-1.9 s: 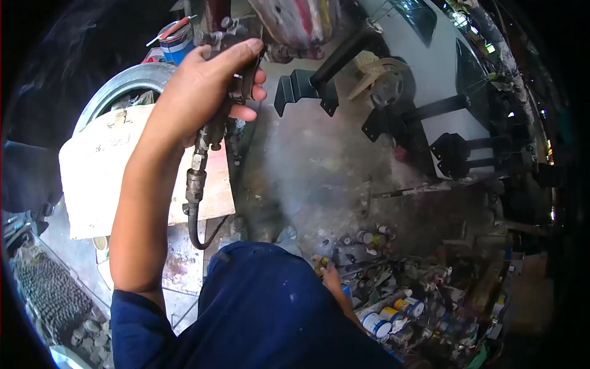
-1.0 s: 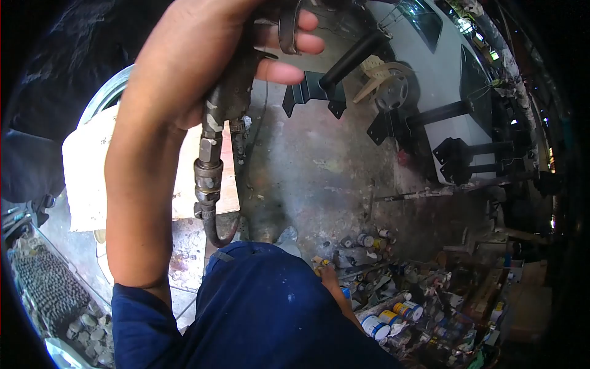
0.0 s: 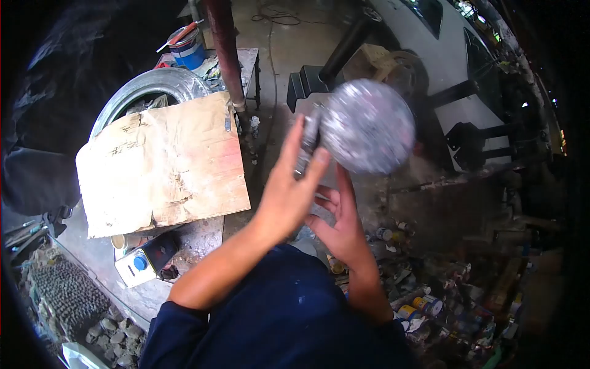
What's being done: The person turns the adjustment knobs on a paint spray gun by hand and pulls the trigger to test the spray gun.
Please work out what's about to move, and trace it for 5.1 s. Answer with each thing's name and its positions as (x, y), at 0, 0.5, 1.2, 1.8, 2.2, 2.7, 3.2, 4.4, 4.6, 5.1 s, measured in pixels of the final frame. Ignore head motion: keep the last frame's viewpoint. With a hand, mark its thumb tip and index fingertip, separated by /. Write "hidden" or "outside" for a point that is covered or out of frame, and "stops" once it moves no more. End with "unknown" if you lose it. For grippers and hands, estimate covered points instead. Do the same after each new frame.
metal paint spray gun with cup: (315, 137) (356, 159) (339, 144) (308, 157) (308, 149) (289, 117) (359, 199) (346, 172) (357, 172) (394, 168)
dark red air hose: hidden hidden hidden (296, 241) (290, 241) (288, 233) hidden (365, 193) (360, 199) (361, 186)
left hand: (327, 152)/(297, 125) (326, 204)/(322, 177) (328, 205)/(338, 198) (312, 212)/(321, 211) (308, 209)/(318, 204) (302, 204)/(316, 196) (360, 217)/(351, 150) (324, 156)/(318, 142) (341, 182)/(343, 177) (326, 179)/(329, 176)
right hand: (310, 212)/(328, 172) (332, 173)/(334, 170) (314, 158)/(327, 152) (287, 175)/(303, 161) (282, 168)/(299, 156) (266, 139)/(286, 135) (331, 224)/(339, 212) (338, 180)/(346, 173) (346, 178)/(350, 172) (379, 168)/(389, 164)

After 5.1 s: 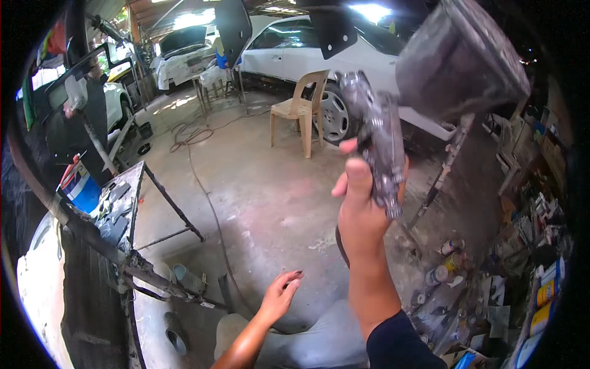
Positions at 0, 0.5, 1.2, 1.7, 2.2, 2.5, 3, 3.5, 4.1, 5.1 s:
metal paint spray gun with cup: (380, 129) (347, 102) (369, 114) (369, 90) (376, 95) (386, 97) (407, 102) (406, 98) (370, 106) (383, 104)
dark red air hose: (342, 251) (270, 335) (268, 349) (268, 353) (302, 345) (362, 245) (373, 245) (339, 332) (375, 297) (416, 256)
left hand: (297, 281)/(299, 273) (271, 316)/(272, 314) (270, 317)/(270, 314) (238, 313)/(236, 309) (232, 314)/(232, 311) (232, 314)/(232, 312) (233, 315)/(233, 313) (235, 315)/(234, 313) (222, 329)/(218, 326) (218, 335)/(215, 332)
right hand: (345, 162)/(364, 138) (313, 124)/(339, 111) (330, 138)/(358, 122) (331, 115)/(361, 105) (339, 123)/(352, 113) (345, 128)/(357, 112) (374, 120)/(376, 116) (373, 117)/(385, 109) (358, 131)/(354, 120) (382, 130)/(358, 118)

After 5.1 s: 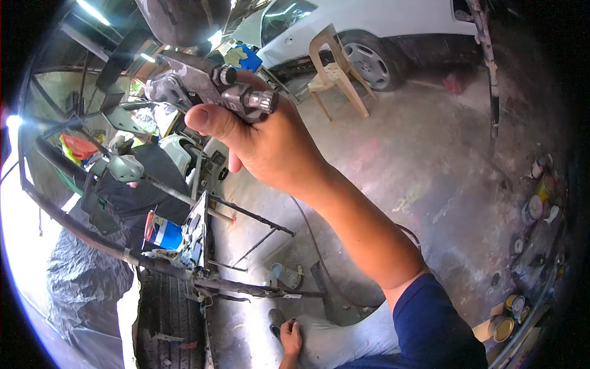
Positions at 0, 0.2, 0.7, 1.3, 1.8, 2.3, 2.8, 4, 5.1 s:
metal paint spray gun with cup: (201, 81) (204, 75) (194, 93) (201, 102) (210, 127) (179, 112) (177, 120) (134, 229) (121, 235)
dark red air hose: (411, 235) (425, 233) (411, 229) (417, 223) (423, 211) (414, 211) (261, 292) (162, 308) (164, 313)
left hand: (296, 324)/(294, 321) (296, 323)/(294, 321) (296, 322)/(294, 319) (296, 323)/(294, 320) (297, 322)/(295, 320) (298, 321)/(295, 318) (307, 317)/(299, 311) (318, 302)/(312, 297) unknown
right hand: (186, 123)/(209, 108) (183, 106)/(202, 100) (184, 143)/(195, 116) (195, 150)/(213, 119) (214, 177)/(234, 139) (186, 161)/(217, 116) (169, 178)/(192, 135) (140, 263)/(147, 233) (131, 256)/(131, 238)

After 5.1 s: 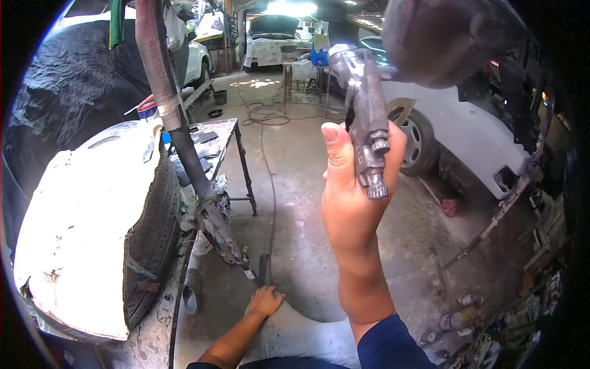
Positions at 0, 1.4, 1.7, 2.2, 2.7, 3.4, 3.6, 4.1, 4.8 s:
metal paint spray gun with cup: (367, 106) (380, 123) (371, 121) (387, 102) (388, 96) (379, 110) (361, 107) (364, 143) (378, 136)
dark red air hose: (272, 249) (432, 272) (436, 268) (441, 261) (444, 262) (442, 258) (436, 257) (438, 257) (445, 255)
right hand: (322, 132)/(358, 121) (354, 147)/(369, 135) (352, 144)/(381, 125) (371, 137)/(385, 121) (376, 132)/(384, 120) (366, 149)/(381, 132) (350, 149)/(365, 127) (358, 181)/(370, 154) (368, 176)/(387, 150)

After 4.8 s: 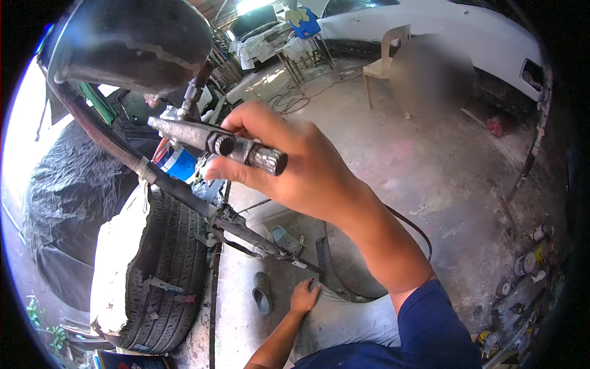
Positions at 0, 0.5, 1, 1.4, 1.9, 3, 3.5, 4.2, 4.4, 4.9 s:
metal paint spray gun with cup: (201, 136) (186, 144) (184, 125) (176, 121) (194, 108) hidden hidden hidden hidden hidden
dark red air hose: (419, 231) (413, 232) (397, 260) (384, 274) (345, 294) (506, 237) (507, 203) (513, 204) (519, 207) (524, 210)
right hand: (209, 179)/(238, 132) (197, 190)/(225, 135) (181, 174)/(212, 132) (176, 165)/(197, 118) (176, 154)/(200, 114) (536, 95)/(537, 85) unknown

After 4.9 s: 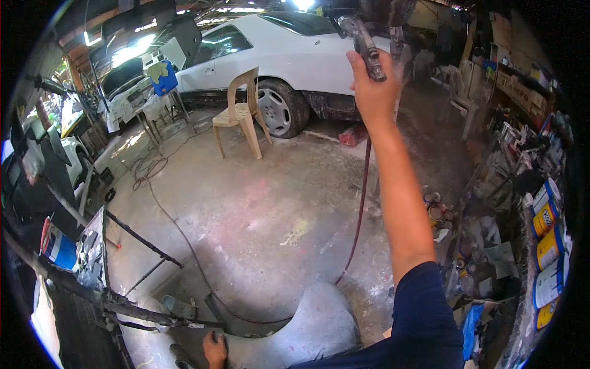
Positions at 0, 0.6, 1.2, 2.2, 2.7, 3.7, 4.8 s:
metal paint spray gun with cup: (364, 44) (346, 21) (371, 26) (376, 49) (338, 63) (334, 179) (474, 57)
dark red air hose: (361, 212) (350, 204) (358, 192) (372, 206) (361, 221) (409, 223) (462, 33)
left hand: (222, 337)/(211, 333) (222, 336)/(212, 333) (221, 337)/(210, 333) (221, 338)/(211, 333) (223, 337)/(212, 332) (303, 362)/(303, 346) (326, 359)/(325, 349)
right hand: (349, 55)/(361, 56) (325, 28)/(339, 33) (345, 21)/(349, 33) (349, 53)/(352, 57) (315, 78)/(329, 77) (314, 193)/(320, 186) (499, 67)/(478, 61)

